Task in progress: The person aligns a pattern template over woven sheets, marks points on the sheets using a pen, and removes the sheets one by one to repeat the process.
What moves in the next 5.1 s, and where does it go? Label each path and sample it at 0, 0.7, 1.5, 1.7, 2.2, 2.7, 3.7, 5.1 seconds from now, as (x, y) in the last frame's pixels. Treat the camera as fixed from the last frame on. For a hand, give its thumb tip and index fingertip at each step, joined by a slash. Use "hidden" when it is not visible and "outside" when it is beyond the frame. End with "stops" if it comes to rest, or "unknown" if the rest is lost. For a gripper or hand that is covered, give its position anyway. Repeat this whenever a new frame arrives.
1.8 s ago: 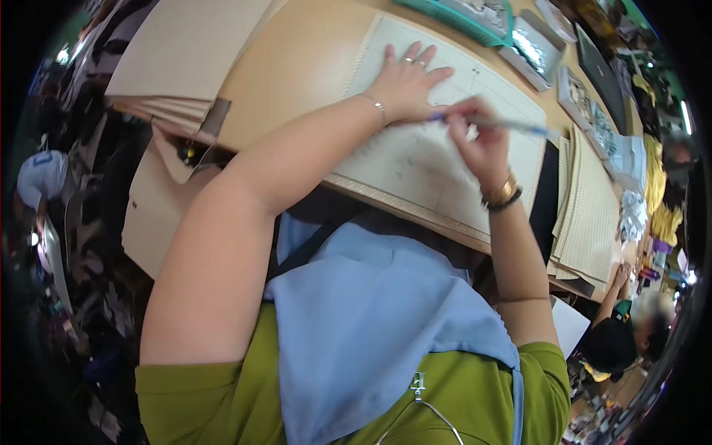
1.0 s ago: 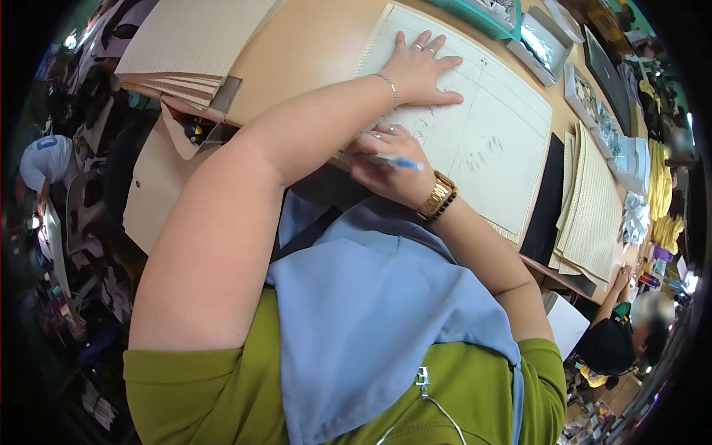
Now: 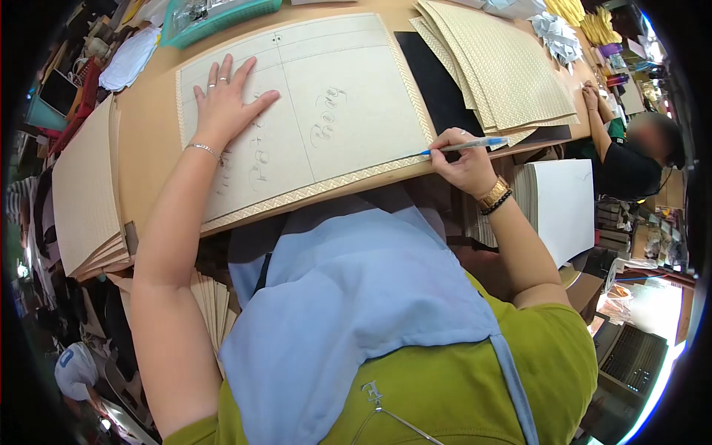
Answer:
blue ballpoint pen: (463, 146) (406, 116) (414, 106) (408, 111) (419, 105) (410, 84) (418, 78) (425, 66)
cardboard pattern template: (296, 111) (302, 111) (293, 158) (294, 156) (155, 150) (140, 168) stops
cream woven sheet: (318, 189) (318, 189) (318, 189) (318, 189) (298, 113) (295, 109) (299, 100) (302, 109)
left hand: (274, 97)/(249, 61) (276, 98)/(249, 61) (209, 165)/(173, 142) (190, 158)/(161, 138) (78, 226)/(73, 220) (223, 93)/(212, 73) (254, 34)/(253, 35) (280, 62)/(265, 37)
right hand: (433, 152)/(436, 151) (368, 139)/(371, 138) (392, 105)/(396, 85) (388, 110)/(390, 91) (398, 97)/(401, 79) (394, 80)/(398, 60) (400, 76)/(401, 59) (407, 55)/(404, 44)

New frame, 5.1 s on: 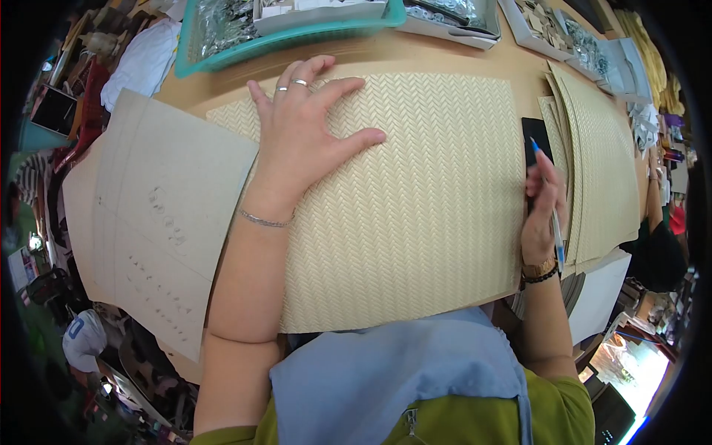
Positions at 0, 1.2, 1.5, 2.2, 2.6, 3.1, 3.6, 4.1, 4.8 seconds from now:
blue ballpoint pen: (552, 207) (449, 105) (449, 104) (442, 104) (443, 103) (482, 99) (523, 260) (521, 257) (514, 232)
cream woven sheet: (389, 198) hidden hidden hidden (368, 201) (376, 206) (397, 228) (377, 256) (381, 260)
right hand: (537, 181)/(537, 158) (393, 101)/(396, 99) (395, 100)/(398, 99) (389, 102)/(389, 99) (388, 101)/(388, 99) (436, 92)/(429, 82) (506, 245)/(520, 228) (504, 247)/(519, 229) (497, 227)/(522, 193)

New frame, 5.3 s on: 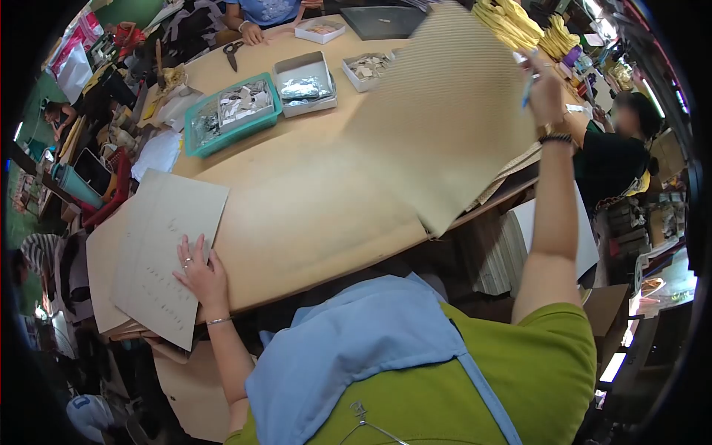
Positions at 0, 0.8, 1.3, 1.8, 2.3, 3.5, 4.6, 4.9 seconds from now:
blue ballpoint pen: (528, 87) (428, 155) (421, 179) (551, 149) (524, 154) (387, 172) (410, 136) (410, 134)
cardboard pattern template: (167, 250) (208, 239) (288, 210) (427, 69) (390, 122) (295, 214) stops
cream woven sheet: (103, 261) (103, 261) (121, 266) (149, 254) (281, 226) (324, 281) stops
left hand: (211, 254)/(199, 237) (237, 276)/(239, 237) (154, 257)/(136, 258) (168, 238)/(177, 240) (256, 238)/(234, 206) (219, 220)/(202, 204) (217, 221)/(202, 204) unknown
right hand: (519, 70)/(517, 53) (406, 138)/(397, 137) (388, 174)/(385, 162) (529, 120)/(528, 108) (497, 131)/(487, 122) (369, 177)/(372, 157) (389, 136)/(390, 136) (391, 136)/(392, 137)

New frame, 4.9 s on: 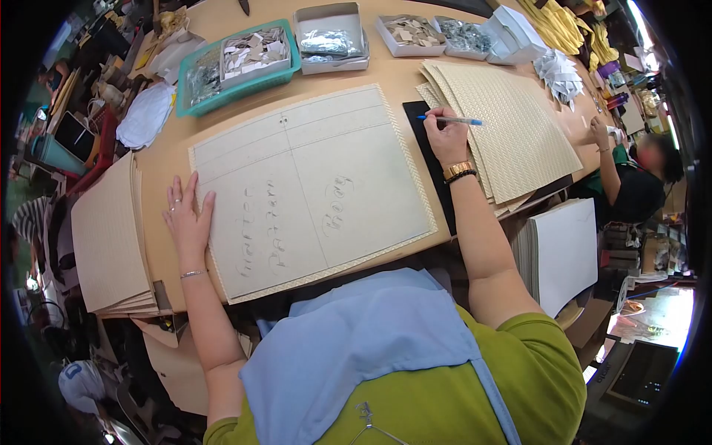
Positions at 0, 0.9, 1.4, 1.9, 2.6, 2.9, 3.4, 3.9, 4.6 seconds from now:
blue ballpoint pen: (449, 119) (446, 94) (446, 95) (460, 122) (459, 124) (472, 159) (469, 174) (479, 168) (489, 200)
right hand: (428, 116)/(428, 118) (424, 104)/(427, 105) (425, 107)/(428, 108) (436, 129)/(437, 129) (437, 132)/(438, 132) (447, 158)/(447, 155) (448, 171)/(448, 170) (458, 172)/(458, 171) (462, 201)/(460, 199)

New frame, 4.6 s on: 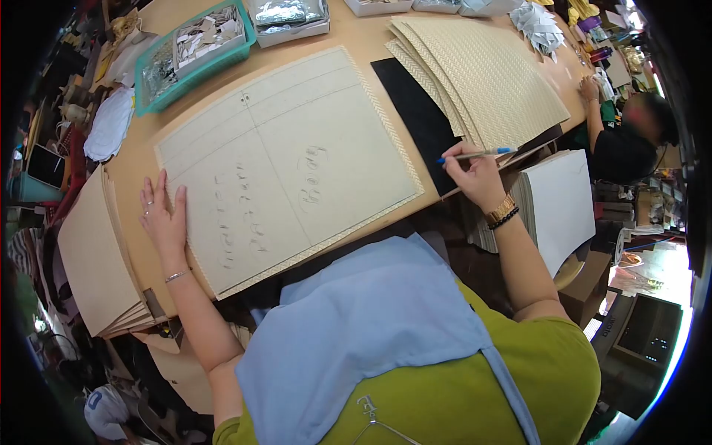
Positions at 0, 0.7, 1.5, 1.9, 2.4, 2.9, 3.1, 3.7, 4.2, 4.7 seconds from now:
blue ballpoint pen: (476, 155) (516, 142) (370, 91) (366, 90) (367, 90) (366, 91) (364, 91) (339, 53) (161, 114) (160, 118)
cardboard pattern template: (277, 170) (277, 170) (277, 172) (277, 170) (285, 164) (277, 168) (277, 167) (275, 164) (264, 177) (263, 178)
right hand: (447, 158)/(444, 156) (486, 118)/(480, 108) (344, 95)/(349, 73) (344, 90)/(348, 72) (344, 91)/(344, 73) (342, 94)/(344, 74) (342, 93)/(346, 74) (304, 49)/(296, 45) (151, 140)/(157, 134) (153, 143)/(159, 139)

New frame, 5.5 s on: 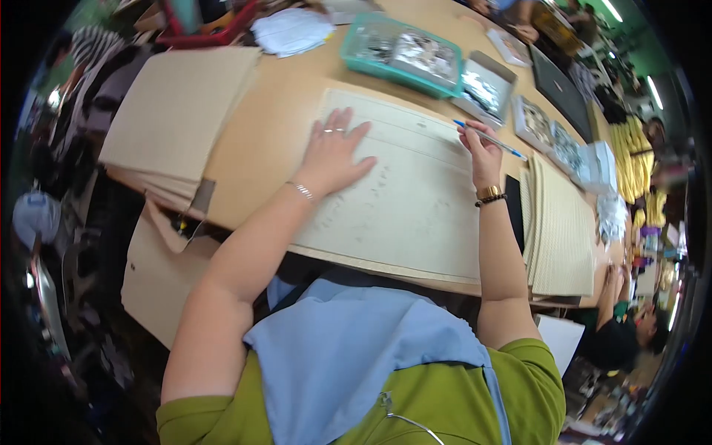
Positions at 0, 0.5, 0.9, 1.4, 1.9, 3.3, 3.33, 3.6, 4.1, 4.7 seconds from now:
blue ballpoint pen: (489, 139) (523, 155) (523, 155) (522, 151) (522, 149) (449, 112) (449, 112) (458, 115) stops
cardboard pattern template: (400, 189) (414, 191) (416, 189) (415, 191) (412, 193) stops
left hand: (370, 161)/(364, 124) (474, 197)/(482, 156) (477, 206)/(481, 158) (476, 206)/(481, 158) (408, 178)/(405, 120) (377, 181)/(374, 123) stops
right hand: (470, 126)/(467, 123) (508, 146)/(506, 147) (503, 149)/(503, 151) (504, 146)/(503, 148) (505, 136)/(501, 135) (426, 120)/(429, 119) stops

